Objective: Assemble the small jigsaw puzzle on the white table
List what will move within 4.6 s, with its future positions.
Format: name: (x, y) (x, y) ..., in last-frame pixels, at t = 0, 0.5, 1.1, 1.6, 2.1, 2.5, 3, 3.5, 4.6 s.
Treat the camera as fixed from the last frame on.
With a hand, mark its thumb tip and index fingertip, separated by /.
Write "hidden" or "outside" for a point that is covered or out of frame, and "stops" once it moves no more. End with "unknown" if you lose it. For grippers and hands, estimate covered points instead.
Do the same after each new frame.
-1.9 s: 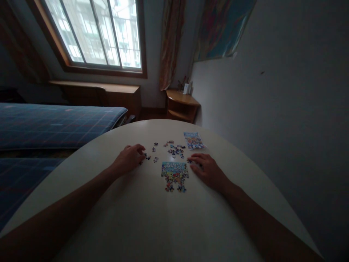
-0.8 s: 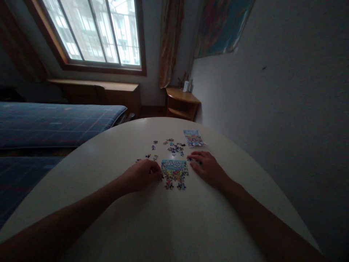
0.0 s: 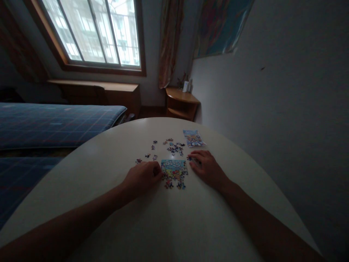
left hand: (161, 173)/(158, 176) (158, 166)/(162, 162) (161, 176)/(167, 164) (147, 157)/(150, 151) (145, 157)/(150, 150) (153, 161)/(157, 157) (151, 160)/(155, 150) (154, 160)/(156, 154) (155, 158)/(161, 152)
right hand: (191, 162)/(188, 156) (172, 195)/(166, 179) (173, 201)/(164, 180) (175, 195)/(166, 178) (175, 192)/(167, 179) stops

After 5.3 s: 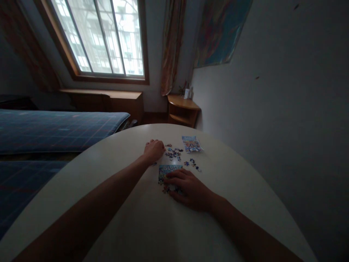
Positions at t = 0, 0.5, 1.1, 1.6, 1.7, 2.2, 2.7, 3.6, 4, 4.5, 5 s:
small pinkish jigsaw piece: (164, 148) (171, 167) (180, 167) (184, 169) (185, 171) (183, 176) (182, 183) (184, 186) stops
left hand: (165, 149)/(163, 150) (168, 165)/(169, 166) (172, 177)/(175, 174) (178, 191)/(182, 190) (178, 192)/(182, 191) (177, 191)/(180, 191) (177, 192)/(179, 192) (177, 192)/(183, 189) (177, 192)/(183, 189) (175, 187)/(179, 185) (165, 171)/(168, 169)
right hand: (171, 194)/(164, 183) (181, 167)/(179, 165) (184, 170)/(180, 168) (188, 172)/(183, 171) (188, 173)/(184, 173) (189, 179)/(182, 177) (185, 183)/(183, 184) (188, 174)/(187, 175) (191, 166)/(188, 163) stops

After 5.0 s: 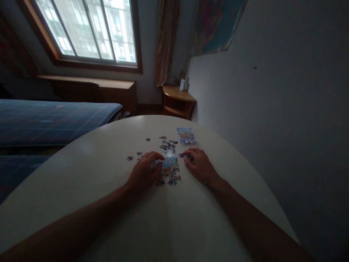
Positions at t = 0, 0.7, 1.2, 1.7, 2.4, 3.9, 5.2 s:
small orange and dark jigsaw piece: (163, 138) (163, 136) (156, 143) (153, 145) (154, 146) (145, 151) (145, 151)
left hand: (159, 163)/(162, 161) (160, 138)/(166, 135) (155, 144)/(157, 144) (145, 148)/(146, 150) (152, 147)/(153, 146) (147, 171)/(151, 171) (140, 161)/(142, 161)
right hand: (186, 158)/(183, 155) (185, 158)/(182, 154) (185, 158)/(182, 154) (185, 157)/(182, 154) (185, 157)/(182, 154) (166, 183)/(158, 181) (167, 183)/(160, 179)

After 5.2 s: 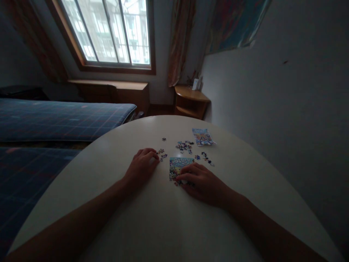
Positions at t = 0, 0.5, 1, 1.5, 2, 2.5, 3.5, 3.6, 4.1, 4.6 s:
small colorful jigsaw piece: hidden hidden (159, 160) (159, 160) (159, 161) (160, 161) (165, 168) (167, 166) (168, 169) (177, 173)
left hand: (157, 160)/(158, 160) (157, 160)/(159, 161) (155, 160)/(157, 160) (155, 162)/(162, 150) (159, 160)/(163, 154) (159, 163)/(158, 160) (163, 167)/(164, 166) (165, 168)/(165, 165) (167, 171)/(167, 170) (174, 175)/(174, 177)
right hand: (184, 184)/(177, 180) (184, 184)/(176, 181) (184, 185)/(177, 181) (184, 184)/(176, 180) (190, 170)/(186, 166) (193, 166)/(189, 165) (189, 170)/(186, 170) (189, 171)/(185, 170) (187, 172)/(184, 172) (183, 174)/(180, 171)

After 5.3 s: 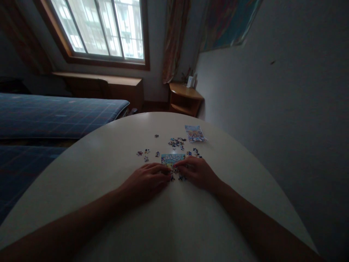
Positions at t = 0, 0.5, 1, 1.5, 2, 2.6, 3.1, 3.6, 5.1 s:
right hand: (179, 167)/(175, 166) (179, 171)/(173, 170) (177, 176)/(173, 175) (177, 179)/(174, 176) (179, 179)/(176, 178) (208, 147)/(204, 143) (194, 154)/(194, 149) (189, 148)/(187, 147) (187, 159)/(183, 152)

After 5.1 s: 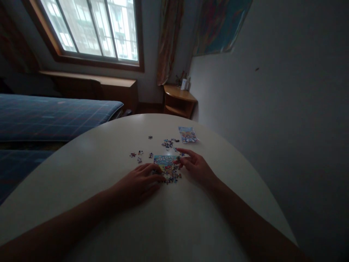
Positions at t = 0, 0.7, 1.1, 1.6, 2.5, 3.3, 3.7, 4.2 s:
small blue patterned jigsaw piece: (179, 158) (179, 160) (179, 175) (179, 181) (179, 181) (178, 179) stops
right hand: (179, 159)/(176, 153) (179, 159)/(175, 156) (180, 175)/(181, 174) (179, 181)/(181, 182) (183, 184)/(182, 183) (183, 182)/(181, 178) (183, 182)/(180, 178) (182, 181)/(177, 179)

